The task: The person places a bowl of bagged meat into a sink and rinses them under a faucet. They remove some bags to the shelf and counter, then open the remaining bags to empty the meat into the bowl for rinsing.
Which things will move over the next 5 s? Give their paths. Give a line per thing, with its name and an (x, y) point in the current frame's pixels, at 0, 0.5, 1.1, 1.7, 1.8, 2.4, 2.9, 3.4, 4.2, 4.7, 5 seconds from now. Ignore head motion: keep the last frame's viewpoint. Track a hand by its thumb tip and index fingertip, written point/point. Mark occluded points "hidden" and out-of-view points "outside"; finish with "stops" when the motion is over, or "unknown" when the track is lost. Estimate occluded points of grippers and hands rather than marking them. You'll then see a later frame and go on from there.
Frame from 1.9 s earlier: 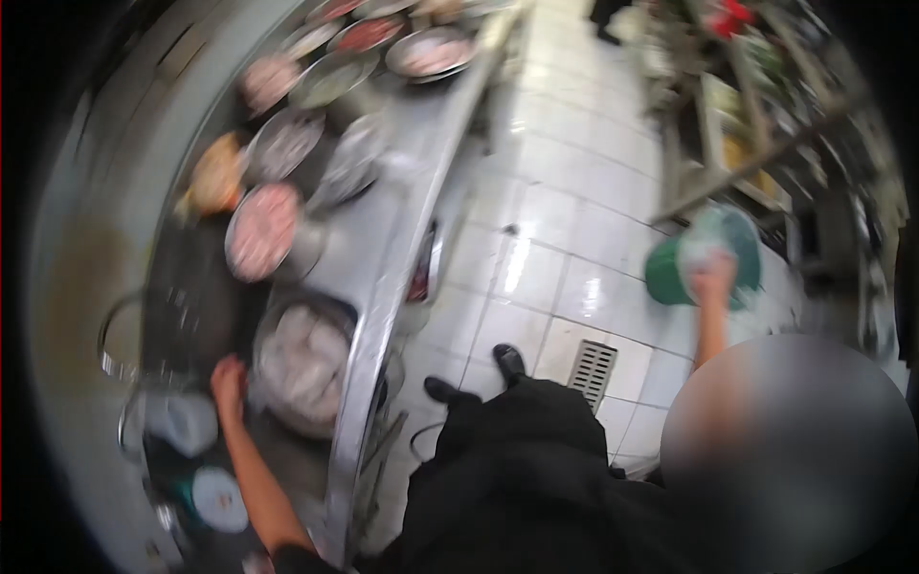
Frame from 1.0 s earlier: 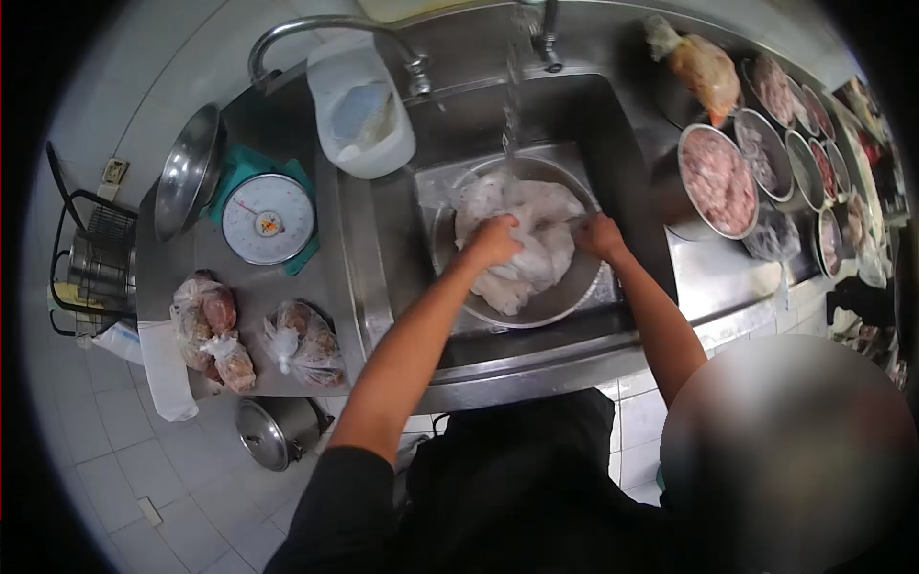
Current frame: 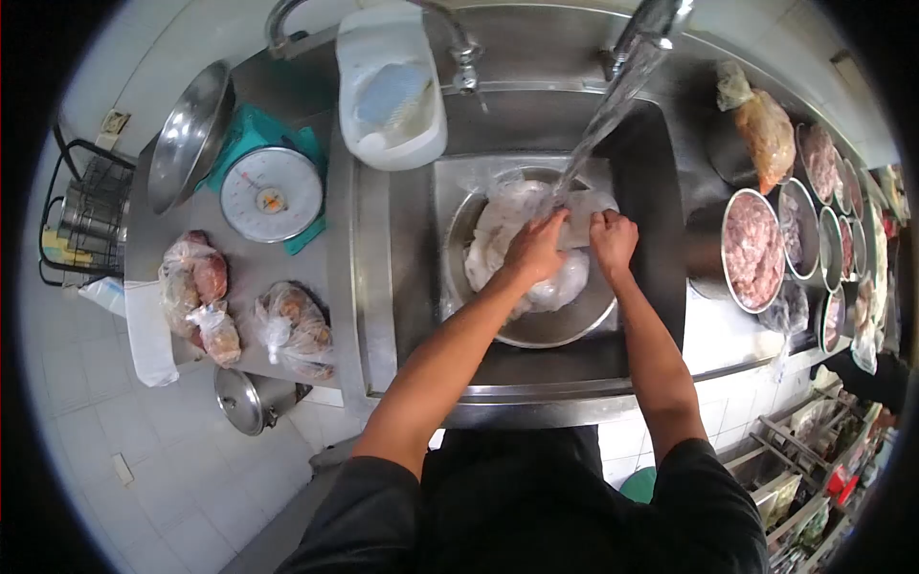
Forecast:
clear plastic bag with blue print: (572, 244) (603, 241) (601, 248) (613, 248) (597, 275) (542, 318) (547, 322) (560, 328) (567, 323) (568, 303) (585, 310)
pale raw meat piece: (560, 278) (594, 247) (598, 248) (613, 253) (599, 288) (544, 328) (547, 329) (559, 330) (565, 325) (561, 289) (576, 285)
left hand: (563, 255)/(562, 213) (607, 271)/(612, 259) (615, 280)/(615, 276) (619, 261)/(613, 270) (591, 263)/(589, 280) (536, 292)/(545, 264) (553, 285)/(556, 285) (583, 282)/(580, 277) (573, 289)/(575, 284) (570, 313)/(576, 302) (584, 337)/(589, 309)
right hand: (598, 213)/(602, 222) (639, 225)/(641, 232) (623, 283)/(622, 273) (611, 277)/(636, 227) (593, 292)/(601, 241) (551, 287)/(547, 278) (557, 303)/(562, 293) (566, 295)/(572, 285) (577, 293)/(576, 287) (584, 290)/(585, 291) (602, 297)/(600, 299)

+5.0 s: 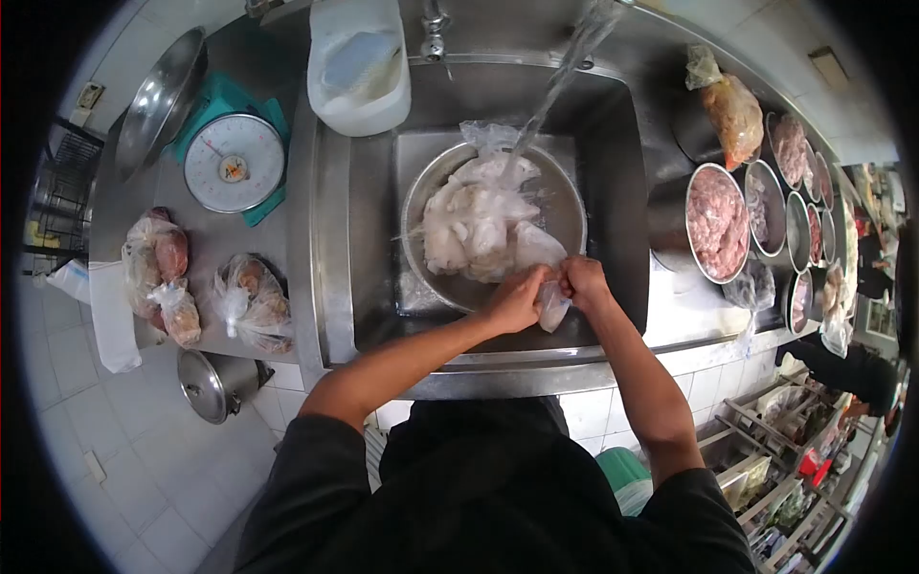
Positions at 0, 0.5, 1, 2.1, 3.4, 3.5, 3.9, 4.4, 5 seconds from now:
clear plastic bag with blue print: (546, 280) (550, 273) (571, 265) (550, 245) (589, 310) (594, 298) (598, 275) (672, 388) (674, 525)
pale raw meat piece: (537, 255) (535, 257) (547, 259) (513, 258) hidden hidden (550, 247) stops
left hand: (545, 307)/(550, 279) (549, 323)/(546, 299) (536, 267)/(518, 274) (506, 262)/(498, 241) (552, 298)/(556, 271) (555, 289)/(564, 265) (524, 238)/(527, 232) (510, 201)/(507, 195) (521, 198)/(503, 165)
right hand: (563, 267)/(561, 269) (575, 264)/(583, 265) (614, 270)/(622, 268) (577, 289)/(587, 254) (604, 334)/(602, 322) (605, 319)/(607, 301) (610, 300)/(610, 287) (667, 414)/(675, 404) (666, 531)/(663, 532)

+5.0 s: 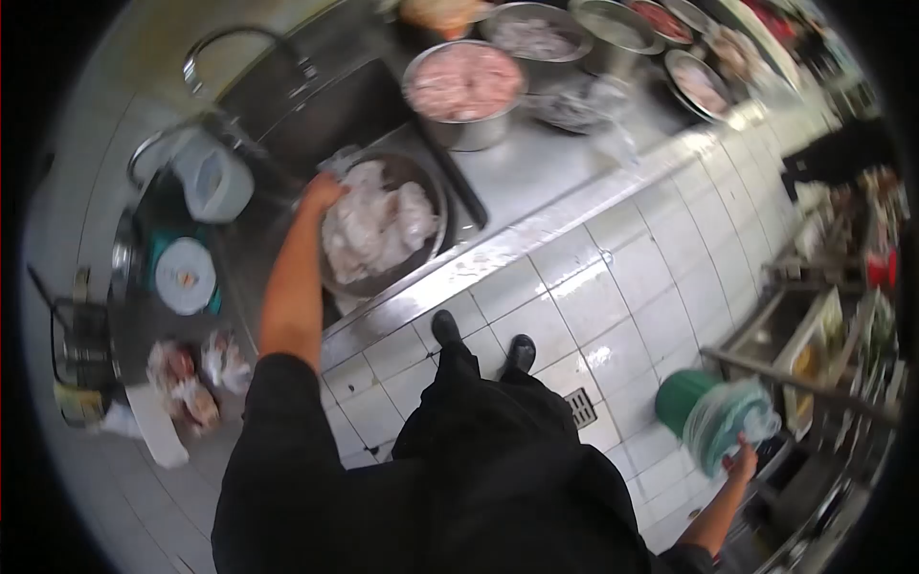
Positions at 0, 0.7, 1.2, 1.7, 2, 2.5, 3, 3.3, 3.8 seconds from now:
clear plastic bag: (349, 168) (350, 166) (364, 171) (363, 178) (365, 213) (361, 252) (363, 253) (372, 254) (367, 238)
large pale raw meat piece: (365, 181) (368, 179) (377, 179) (380, 186) (379, 218) (373, 259) (377, 261) (386, 259) (383, 245)
left hand: (348, 189)/(331, 176) (354, 164)/(348, 169) (340, 167)/(345, 164) (326, 153)/(336, 157) (339, 217)/(347, 216) (349, 250)/(350, 246) (352, 237)/(351, 239) (360, 231)/(361, 233) (339, 232)/(337, 227)
right hand: (742, 432)/(743, 435) (565, 374)/(577, 362) (472, 296)/(482, 279) (387, 209)/(392, 185) (379, 179)/(377, 176) (357, 244)/(356, 238) (362, 243)/(359, 234) (366, 235)/(367, 229) (380, 223)/(383, 220)

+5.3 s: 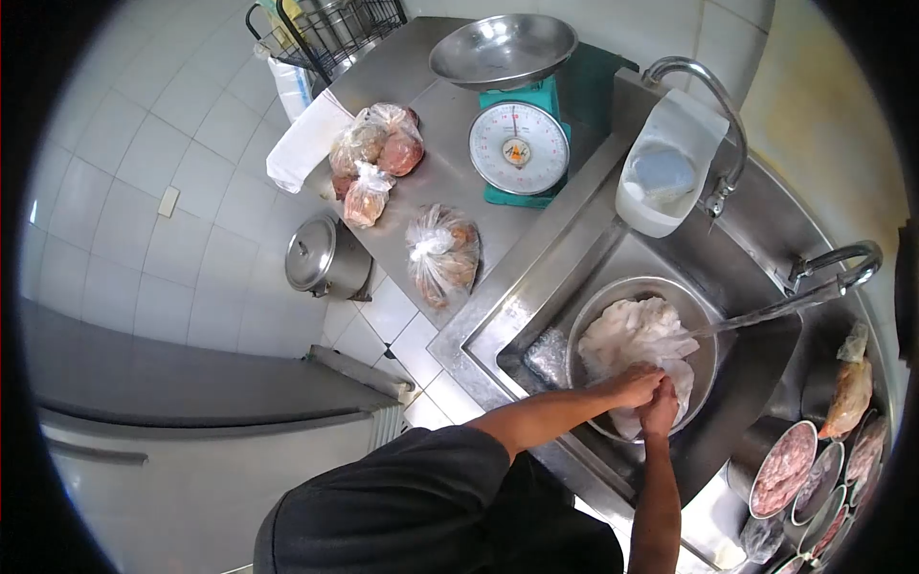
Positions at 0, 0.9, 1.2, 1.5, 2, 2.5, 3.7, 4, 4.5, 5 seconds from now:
clear plastic bag: (632, 413) (630, 421) (627, 425) (631, 413) (634, 409) (642, 408) (651, 415) (607, 410) (598, 403) (620, 411)
large pale raw meat piece: (627, 419) (630, 426) (626, 428) (626, 421) (633, 412) (643, 409) (652, 415) (654, 392) (655, 397) (664, 403)
left hand: (651, 390)/(656, 382) (645, 394)/(648, 380) (648, 385)/(653, 364) (641, 360)/(642, 347) (642, 352)/(641, 365) (658, 353)/(661, 365) (658, 368)/(663, 377) (655, 332)/(662, 345) (647, 351)/(652, 354) (662, 373)/(645, 395)
right hand: (647, 391)/(659, 377) (653, 392)/(658, 397) (651, 394)/(655, 400) (655, 407)/(656, 407) (661, 417)/(657, 418) (666, 420)/(671, 414) (671, 412)/(669, 399) (667, 407)/(644, 398) (659, 428)/(643, 407) (677, 415)/(665, 406)

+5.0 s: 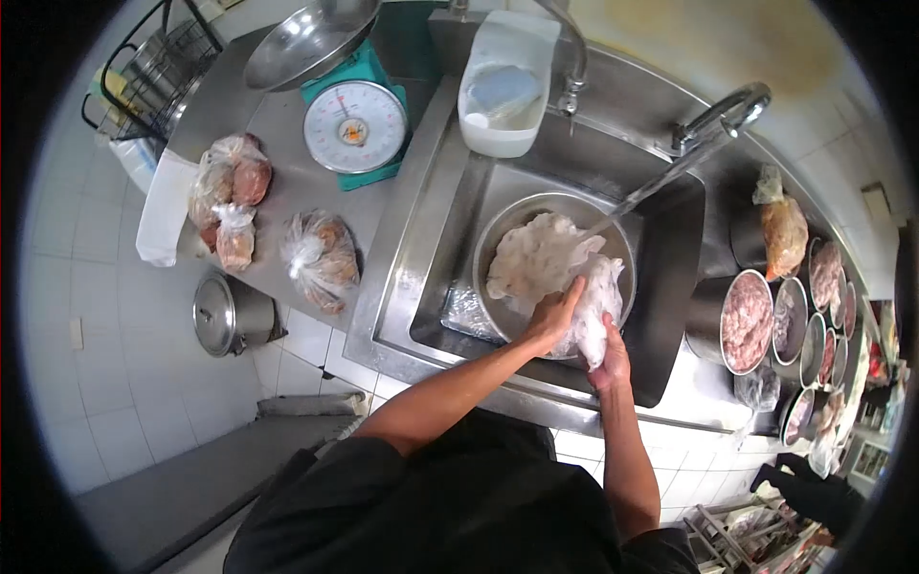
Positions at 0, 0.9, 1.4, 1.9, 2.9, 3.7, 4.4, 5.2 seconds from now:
clear plastic bag: (553, 333) (557, 381) (661, 428) outside hidden hidden hidden hidden
large pale raw meat piece: (595, 307) (585, 266) stops
pale meat in clear bag: hidden hidden hidden hidden hidden (553, 305) (528, 311) (514, 307)
left hand: (577, 281)/(570, 308) (585, 313)/(577, 311) (591, 250)/(591, 247) (575, 252)/(583, 218) (463, 330)/(460, 316) (440, 328)/(437, 319) stops
right hand: (610, 314)/(595, 310) (592, 340)/(596, 330) (643, 457)/(651, 447) outside (591, 225)/(587, 215) (559, 270)/(594, 238) (534, 319)/(530, 295) (515, 330)/(513, 287)

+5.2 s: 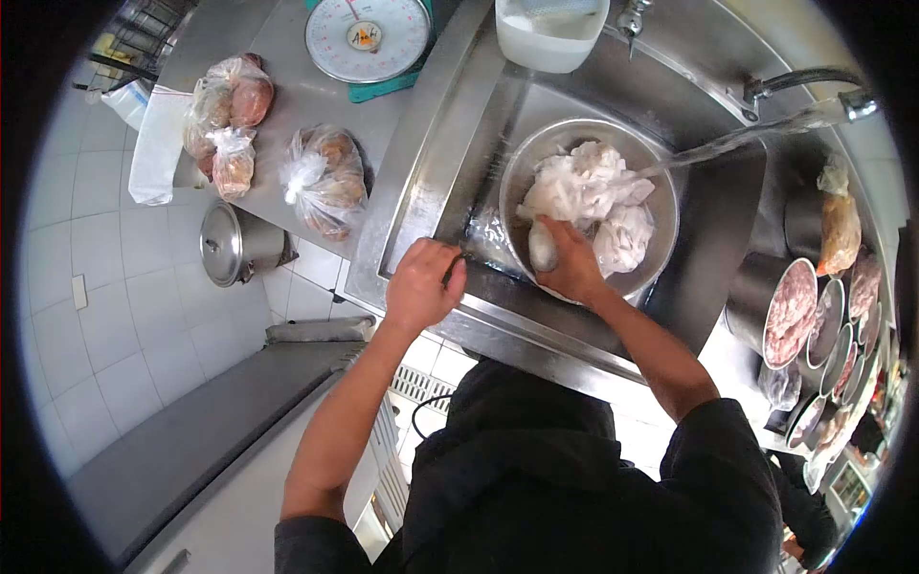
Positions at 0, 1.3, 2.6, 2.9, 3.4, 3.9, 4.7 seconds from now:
pale meat in clear bag: (546, 245) (573, 273) (592, 271) (599, 252) (597, 263) stops
left hand: (460, 265)/(457, 255) (464, 265)/(461, 255) (542, 271)/(540, 250) (575, 232)/(572, 221) (609, 222)/(606, 219) (629, 227)/(625, 222) (592, 234)/(604, 230)
right hand: (545, 272)/(548, 222) (579, 289)/(579, 247) (607, 266)/(597, 254) (620, 247)/(605, 251) (604, 241)/(613, 239) (616, 246)/(619, 235) (601, 256)/(606, 251)

